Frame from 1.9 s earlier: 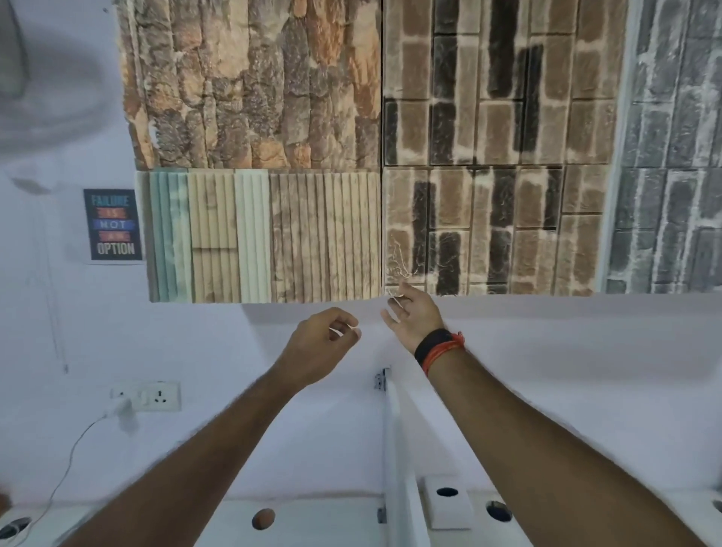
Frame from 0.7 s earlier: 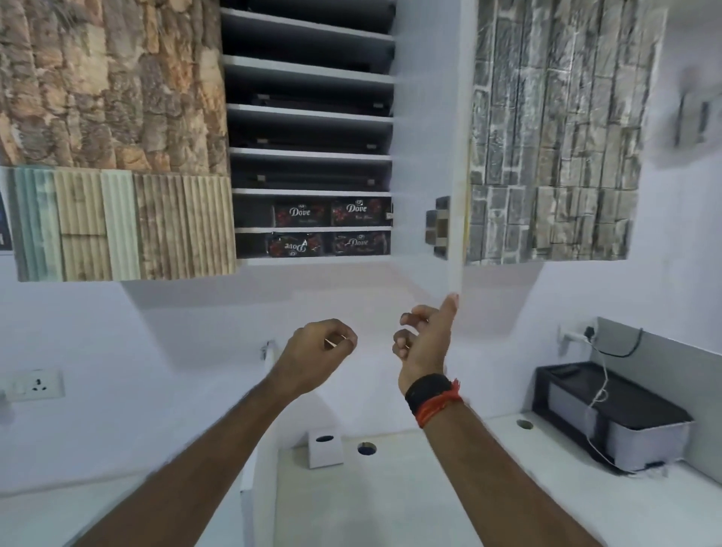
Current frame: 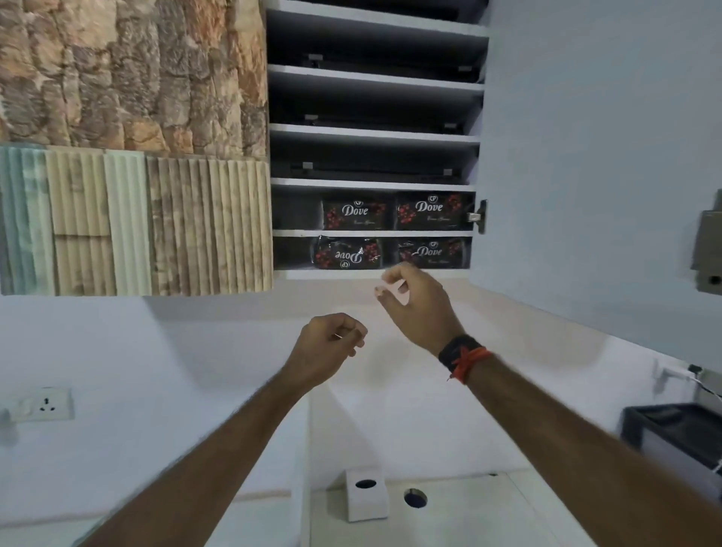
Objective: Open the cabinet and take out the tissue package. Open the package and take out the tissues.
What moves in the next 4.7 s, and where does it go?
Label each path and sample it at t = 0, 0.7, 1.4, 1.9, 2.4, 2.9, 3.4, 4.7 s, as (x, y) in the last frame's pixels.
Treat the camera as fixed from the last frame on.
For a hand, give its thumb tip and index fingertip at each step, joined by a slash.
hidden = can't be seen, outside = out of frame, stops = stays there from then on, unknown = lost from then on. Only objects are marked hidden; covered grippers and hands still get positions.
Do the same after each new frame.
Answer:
black and clear plastic tissue package: (347, 253) (347, 253) (339, 265) (349, 321) (377, 438) (390, 530) outside outside
left hand: (357, 331)/(364, 337) (338, 325)/(345, 330) (350, 332)/(357, 334) (359, 357)/(368, 355) (385, 453)/(385, 445) outside/(388, 528) outside outside
right hand: (379, 288)/(385, 284) (377, 251)/(383, 235) (364, 274)/(359, 252) (378, 326)/(382, 311) (386, 486)/(390, 445) (433, 478)/(423, 473) outside outside

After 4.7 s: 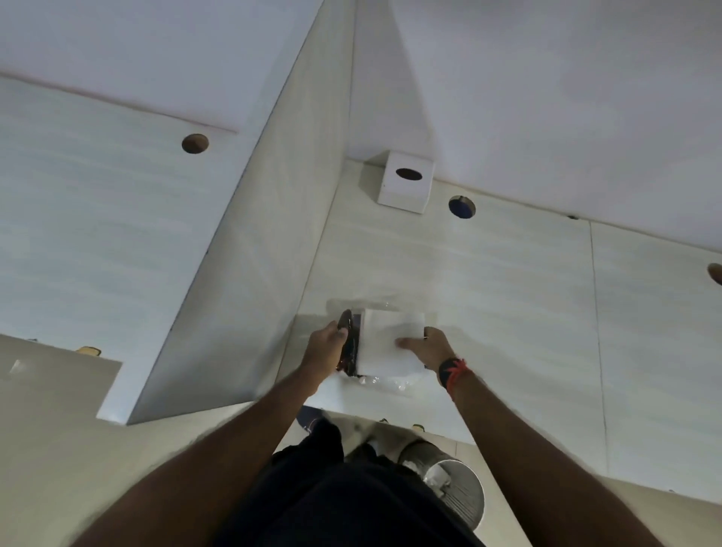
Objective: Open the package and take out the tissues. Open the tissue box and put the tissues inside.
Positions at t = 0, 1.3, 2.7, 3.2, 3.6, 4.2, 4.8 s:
black and clear plastic tissue package: (354, 344) (372, 307) stops
white tissue box with oval slot: (406, 183) (387, 168) (422, 217) (448, 205) (441, 230) (432, 228) (444, 230)
gray square tissue box base: hidden hidden (380, 270) (369, 259) (349, 266) stops
left hand: (343, 332)/(351, 341) (339, 274)/(344, 275) (388, 270)/(373, 259) (362, 242)/(375, 248) (333, 250)/(360, 253) (335, 262)/(341, 270) (341, 292)/(346, 300)
right hand: (396, 343)/(402, 341) (377, 208)/(407, 192) (406, 266)/(405, 235) (439, 247)/(423, 242) (451, 259)/(423, 263) (442, 268)/(436, 272) (429, 318)/(426, 329)

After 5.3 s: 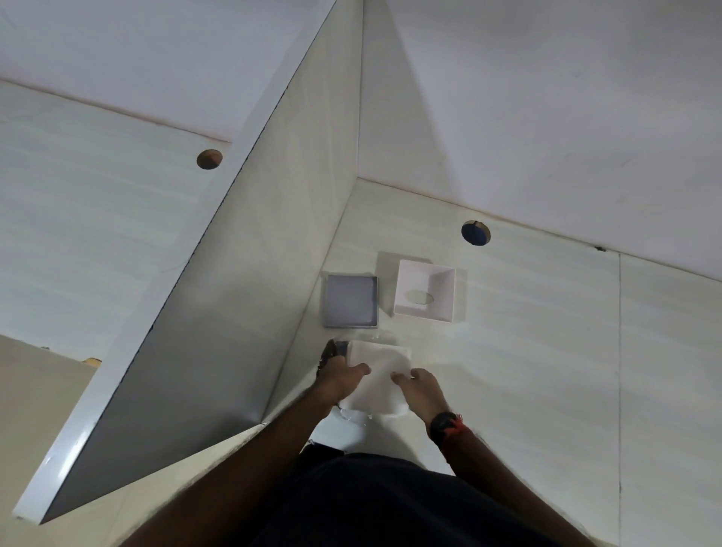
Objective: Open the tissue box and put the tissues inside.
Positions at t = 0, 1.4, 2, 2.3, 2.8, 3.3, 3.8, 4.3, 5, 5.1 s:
stack of white tissues: (378, 378) (396, 362) (395, 347) (429, 307) (434, 281) (429, 286) (431, 286) (433, 286) (432, 291) (432, 292)
left hand: (371, 366)/(362, 370) (390, 341)/(390, 345) (385, 333)/(381, 334) (402, 298)/(398, 291) (407, 278)/(406, 271) (406, 278)/(399, 269) (419, 297)/(404, 286) (410, 297)/(401, 263) (396, 324)/(408, 305) (401, 306)/(410, 284)
right hand: (393, 373)/(400, 380) (400, 347)/(395, 340) (412, 335)/(406, 336) (453, 304)/(446, 305) (452, 279)/(452, 279) (449, 283)/(451, 287) (453, 282)/(453, 289) (452, 292)/(467, 274) (450, 313)/(446, 278) (443, 313)/(445, 277)

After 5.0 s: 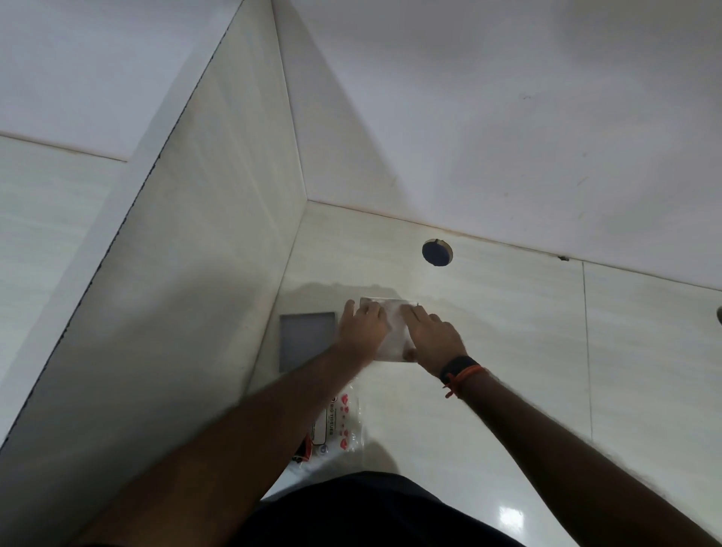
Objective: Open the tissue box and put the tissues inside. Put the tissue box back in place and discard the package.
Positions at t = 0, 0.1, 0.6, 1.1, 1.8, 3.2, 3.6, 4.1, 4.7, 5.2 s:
white tissue box with oval slot: (389, 332) (389, 332) (389, 332) (389, 332) (389, 332) hidden hidden (387, 321) (363, 336) (368, 255)
gray square tissue box base: (307, 339) (307, 339) (307, 339) (307, 336) (378, 322) (390, 329) (390, 329) (383, 344) hidden hidden
left hand: (357, 366)/(369, 342) (362, 345)/(370, 318) (356, 331)/(359, 320) (316, 374)/(317, 371) (342, 307)/(346, 301) (358, 322)/(360, 332) (359, 321)/(359, 333) (345, 298)/(348, 322) (344, 336)/(327, 325) (310, 347)/(312, 342)
right hand: (414, 348)/(408, 310) (407, 348)/(406, 307) (400, 348)/(405, 320) (374, 377)/(368, 368) (404, 326)/(404, 320) (419, 329)/(418, 330) (416, 332)/(416, 342) (422, 315)/(408, 336) (384, 341)/(382, 349) (382, 270)/(382, 271)

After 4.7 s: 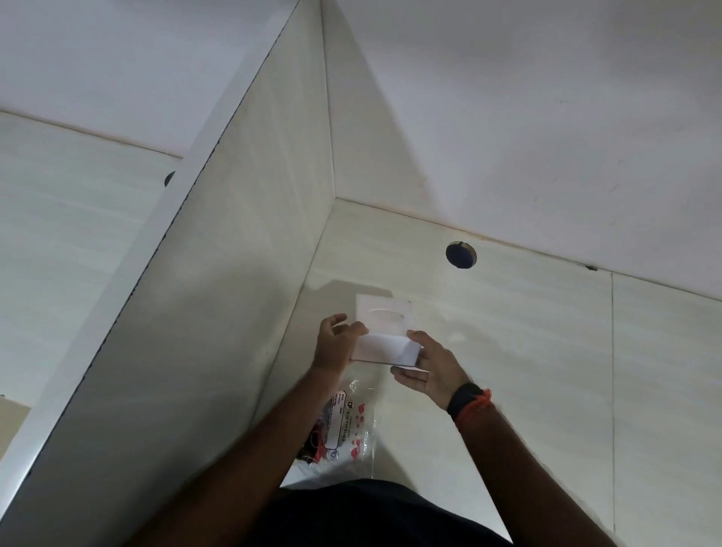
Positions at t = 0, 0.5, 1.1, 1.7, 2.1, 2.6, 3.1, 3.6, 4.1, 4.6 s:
black and clear plastic tissue package: (338, 426) (338, 426) (338, 426) (330, 422) (329, 429) (327, 468) (344, 522) outside outside outside
white tissue box with oval slot: (385, 329) (392, 252) (389, 232) (390, 233) (390, 233) (390, 233) (390, 233) (390, 233) (390, 233) hidden
left hand: (366, 328)/(350, 318) (332, 338)/(334, 333) (322, 363)/(322, 358) (308, 416)/(298, 398) (307, 453)/(309, 436) (284, 520)/(302, 500) (263, 546)/outside outside outside outside
right hand: (405, 337)/(402, 344) (406, 268)/(405, 269) (406, 249)/(407, 257) (376, 419)/(388, 427) (363, 435)/(380, 409) (370, 504)/(359, 502) outside outside outside outside

